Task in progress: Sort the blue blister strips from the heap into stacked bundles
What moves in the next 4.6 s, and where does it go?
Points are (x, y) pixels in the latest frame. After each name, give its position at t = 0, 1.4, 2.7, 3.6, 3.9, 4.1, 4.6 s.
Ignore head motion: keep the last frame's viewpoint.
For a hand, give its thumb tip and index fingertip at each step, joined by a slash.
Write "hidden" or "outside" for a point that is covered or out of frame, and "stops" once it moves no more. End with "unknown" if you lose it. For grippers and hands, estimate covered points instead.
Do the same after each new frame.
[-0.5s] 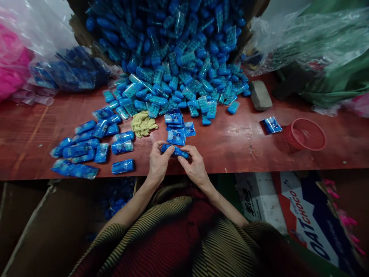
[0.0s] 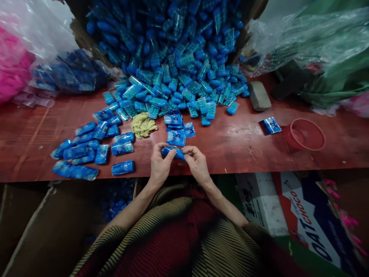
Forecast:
left hand: (173, 149)/(166, 146) (175, 148)/(177, 142) (179, 153)/(180, 153) (181, 152)/(177, 156) (180, 154)/(179, 153) stops

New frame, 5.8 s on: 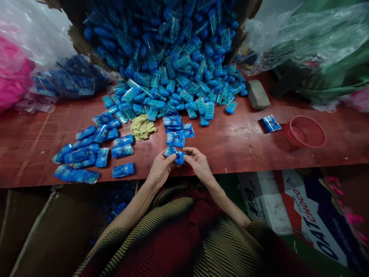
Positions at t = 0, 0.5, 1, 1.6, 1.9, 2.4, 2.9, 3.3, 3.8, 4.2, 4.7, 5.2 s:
blue bottle in printed sleeve: (175, 155) (174, 155) (174, 154) (130, 155) (115, 156) (119, 150) stops
blue printed label sleeve: hidden hidden hidden hidden (174, 139) (174, 139) (172, 139) (169, 141) (171, 147) (176, 141) (171, 144) (172, 144)
left hand: (178, 154)/(175, 151) (176, 152)/(175, 152) (171, 151)/(173, 154) (121, 154)/(130, 154) (104, 161)/(117, 158) (133, 154)/(131, 149) (152, 142)/(148, 137) (173, 145)/(171, 144) (175, 143)/(173, 147) (180, 138)/(177, 144) (174, 143)/(172, 147) (170, 145)/(171, 149)
right hand: (183, 156)/(182, 150) (179, 160)/(180, 151) (177, 162)/(180, 154) (179, 157)/(176, 150) (179, 143)/(178, 139) (142, 139)/(142, 125) (174, 140)/(173, 135) (177, 143)/(174, 141) (177, 145)/(177, 149) (182, 139)/(183, 147) (199, 122)/(203, 118) (207, 115)/(217, 107)

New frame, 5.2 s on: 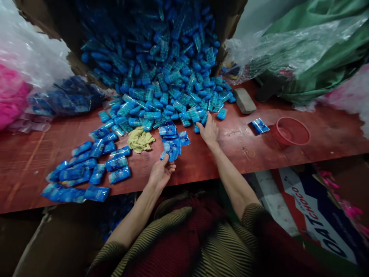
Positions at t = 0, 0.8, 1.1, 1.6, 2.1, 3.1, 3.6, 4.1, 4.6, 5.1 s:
clear blue-capped candy bottle: (199, 126) (198, 139) (185, 157) (181, 161) (180, 163) (177, 166) (175, 164) (175, 164) (175, 164) (177, 159)
blue printed label sleeve: (170, 154) (169, 160) (170, 160) (169, 160) (167, 161) (164, 157) (164, 155) (165, 157) (168, 155) (169, 154)
left hand: (167, 155)/(169, 159) (165, 157)/(167, 163) (165, 156)/(167, 163) (165, 155)/(167, 163) (165, 155)/(165, 163) (171, 158)/(173, 159) (173, 157)/(174, 158) (173, 158)/(174, 160) (175, 159)/(176, 156) (178, 156)/(177, 156)
right hand: (200, 124)/(209, 115) (199, 145)/(198, 137) (189, 161)/(188, 152) (185, 168)/(180, 157) (183, 172)/(181, 158) (180, 170)/(176, 163) (180, 170)/(178, 163) (179, 170)/(178, 163) (178, 175)/(176, 148) (181, 166)/(179, 156)

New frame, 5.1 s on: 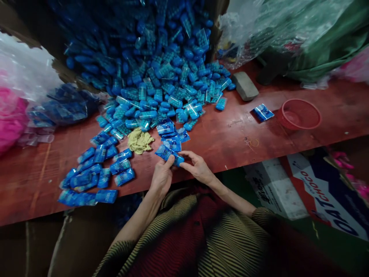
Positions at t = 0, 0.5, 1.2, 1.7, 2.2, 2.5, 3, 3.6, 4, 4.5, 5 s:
clear blue-capped candy bottle: (175, 158) (175, 159) (176, 159) (166, 162) (120, 150) stops
blue printed label sleeve: (167, 154) (168, 155) (173, 158) (163, 160) (120, 150) stops
blue printed label sleeve: hidden hidden hidden (172, 146) (172, 146) (171, 148) (170, 152) (169, 154) (162, 155) (160, 156) (158, 156)
left hand: (176, 155)/(176, 155) (173, 152)/(175, 147) (179, 155)/(181, 150) (158, 157)/(165, 155) (156, 157)/(160, 156) (170, 151)/(167, 151) (171, 150)/(169, 155) (169, 149)/(168, 152) (162, 152)/(160, 156) (164, 148)/(161, 156) (161, 154)/(159, 160)
right hand: (180, 163)/(178, 153) (179, 165)/(179, 146) (180, 166)/(178, 144) (177, 167)/(173, 147) (176, 145)/(176, 146) (176, 146)/(174, 146) (175, 143)/(173, 145) (172, 147)/(170, 147) (176, 140)/(177, 142) (179, 135)/(177, 130) (174, 147)/(173, 148)

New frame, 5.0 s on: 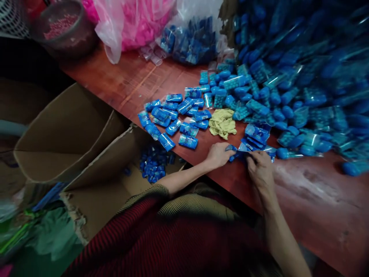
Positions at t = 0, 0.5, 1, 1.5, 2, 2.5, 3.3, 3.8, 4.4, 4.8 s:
blue printed label sleeve: (234, 152) (234, 149) (251, 157) (269, 156) (255, 159) (259, 167) (254, 163) (248, 159) stops
clear blue-capped candy bottle: (290, 152) (290, 152) (290, 152) (290, 152) (290, 152) (290, 152) (303, 171) (285, 168) (267, 175) (267, 175)
left hand: (235, 152)/(232, 157) (237, 146)/(229, 149) (260, 162)/(249, 158) (277, 163)/(264, 163) (249, 156)/(249, 161) (259, 166)/(251, 169) (252, 158)/(249, 164) (242, 156)/(247, 163) (253, 157)/(246, 161) (252, 153)/(245, 159)
right hand: (249, 156)/(244, 155) (267, 160)/(264, 158) (254, 157)/(254, 167) (278, 161)/(271, 172) (294, 149)/(294, 147) (278, 168)/(286, 156) (291, 168)/(300, 161) (295, 174)/(297, 167) (285, 184)/(280, 172) (281, 184)/(278, 172)

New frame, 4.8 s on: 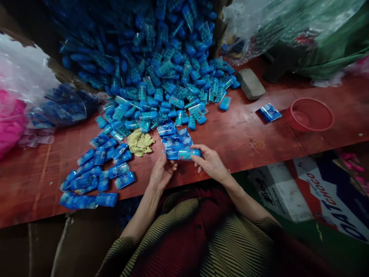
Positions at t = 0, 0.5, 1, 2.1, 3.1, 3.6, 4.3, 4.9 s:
blue printed label sleeve: (172, 155) (176, 155) (172, 156) (174, 160) (149, 163) (139, 164) stops
clear blue-capped candy bottle: (189, 154) (184, 156) (177, 160) (178, 162) (150, 163) (139, 164) stops
left hand: (166, 151)/(169, 157) (171, 152)/(172, 155) (173, 154)/(175, 151) (184, 160)/(185, 155) (128, 163)/(142, 157) (171, 151)/(168, 152) (174, 146)/(171, 150) (169, 152)/(171, 156)
right hand: (191, 156)/(189, 148) (186, 158)/(185, 150) (182, 163)/(178, 149) (187, 165)/(178, 148) (182, 152)/(178, 145) (179, 143)/(178, 146) (174, 147)/(175, 152) (188, 123)/(192, 120)

